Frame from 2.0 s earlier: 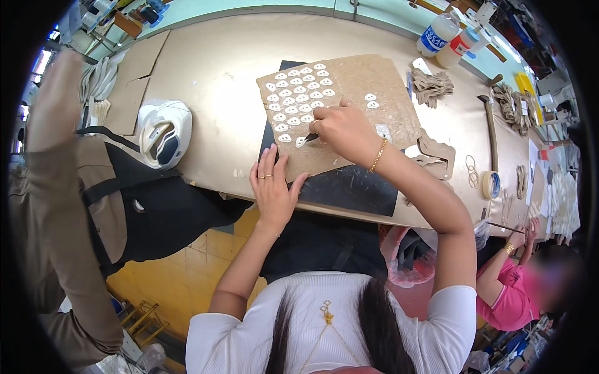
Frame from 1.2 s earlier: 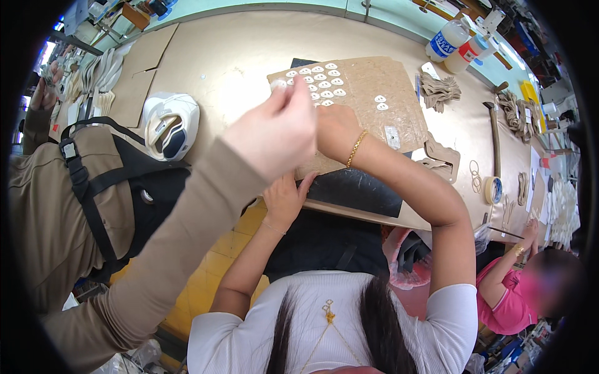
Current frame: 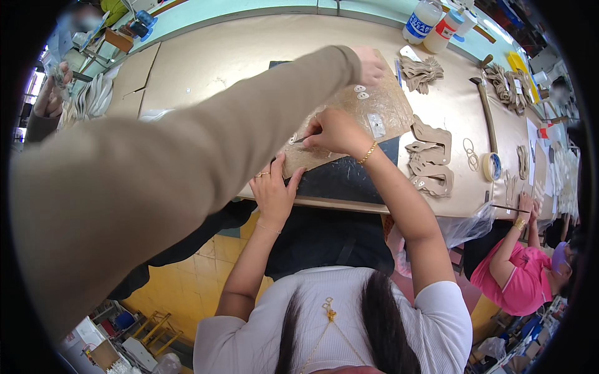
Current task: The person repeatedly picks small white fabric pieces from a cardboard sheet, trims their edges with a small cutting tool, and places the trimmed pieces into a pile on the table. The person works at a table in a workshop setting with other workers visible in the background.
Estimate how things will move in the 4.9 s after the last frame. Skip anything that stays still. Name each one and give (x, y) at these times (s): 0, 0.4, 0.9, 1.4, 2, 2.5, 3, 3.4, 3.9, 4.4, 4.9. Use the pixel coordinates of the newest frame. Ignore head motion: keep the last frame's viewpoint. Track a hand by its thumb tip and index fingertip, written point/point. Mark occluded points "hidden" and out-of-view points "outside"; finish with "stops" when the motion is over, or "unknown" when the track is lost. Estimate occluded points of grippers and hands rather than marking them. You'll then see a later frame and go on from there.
small thread snips: (302, 139) (310, 124) (335, 138) (338, 175) (394, 164) (429, 157) (457, 140) (386, 166) (368, 181) stops
small white fabric piece: (293, 138) (295, 137) (296, 139) (293, 139) (342, 192) (347, 185) stops
curved tan fabric strip: (433, 136) (433, 136) (433, 136) (433, 136) (433, 136) (433, 136) (445, 131) (370, 172) (354, 190) stops
left hand: (302, 170)/(282, 153) (298, 161)/(281, 144) (299, 151)/(292, 136) (290, 148)/(289, 133) (333, 195)/(334, 186) (339, 190)/(342, 176) (331, 201)/(336, 184) (328, 208)/(336, 194) (332, 216)/(342, 202) (334, 216)/(342, 204) (337, 210)/(348, 194)
right hand: (311, 142)/(314, 137) (313, 131)/(313, 121) (329, 150)/(333, 133) (334, 181)/(341, 154) (404, 145)/(404, 138) (427, 161)/(428, 152) (444, 140)/(447, 134) (374, 174)/(378, 172) (354, 185)/(369, 193) (353, 183)/(372, 191) (357, 187)/(371, 189)

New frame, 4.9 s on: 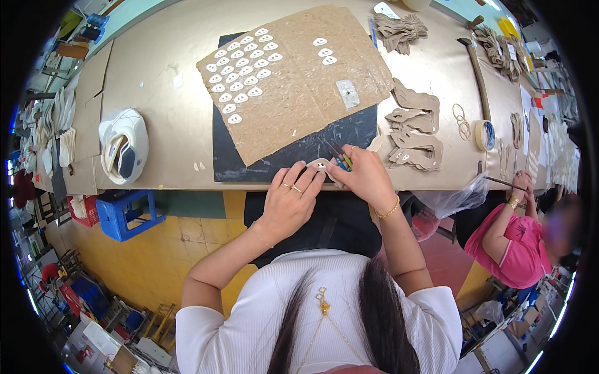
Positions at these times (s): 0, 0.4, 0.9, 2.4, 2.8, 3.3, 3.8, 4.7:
curved tan fabric strip: (329, 170) (329, 169) (321, 167) (330, 168) (330, 170) (329, 170) (350, 177) (350, 177)
left hand: (310, 193)/(320, 175) (308, 192)/(318, 172) (299, 190)/(312, 167) (320, 196)/(324, 171) (320, 197)/(323, 173) (320, 196)/(322, 173) (306, 197)/(320, 172) (311, 180)/(300, 142)
right hand: (330, 165)/(346, 166) (326, 168)/(341, 163) (323, 166)/(327, 160) (331, 160)/(341, 152) (327, 160)/(338, 151) (326, 158)/(334, 150) (380, 47)/(385, 53) (381, 41)/(384, 51)

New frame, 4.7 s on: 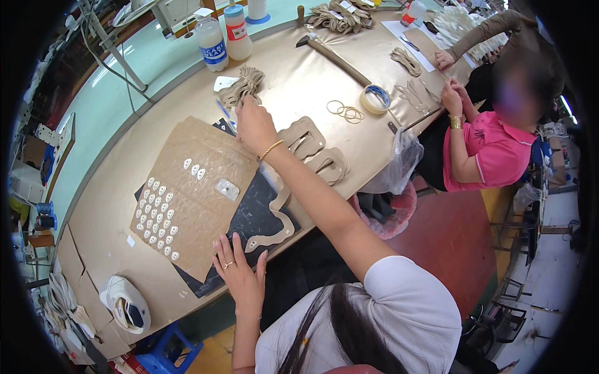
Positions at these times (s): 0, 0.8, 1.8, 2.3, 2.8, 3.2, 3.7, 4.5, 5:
small thread snips: hidden (259, 222) (256, 227) (269, 223) (282, 219) (293, 216) (329, 191) (308, 172) (311, 190)
curved tan fabric strip: (283, 233) (283, 233) (283, 233) (283, 233) (283, 233) (283, 232) (311, 189) (291, 203) (293, 222)
left hand: (262, 254)/(233, 236) (281, 260)/(260, 244) (271, 257)/(261, 245) (269, 253)/(258, 245) (274, 258)/(260, 239) (268, 261)/(254, 242) (259, 255)/(244, 239) (260, 243)/(255, 227) (258, 231)/(266, 223)
right hand: (233, 113)/(242, 116) (252, 236)/(254, 223) (251, 234)/(251, 224) (227, 121)/(238, 115) (258, 173)/(268, 164) (284, 223)/(290, 211) (314, 194)/(317, 182) (287, 184)/(289, 175) (291, 204)/(291, 189)

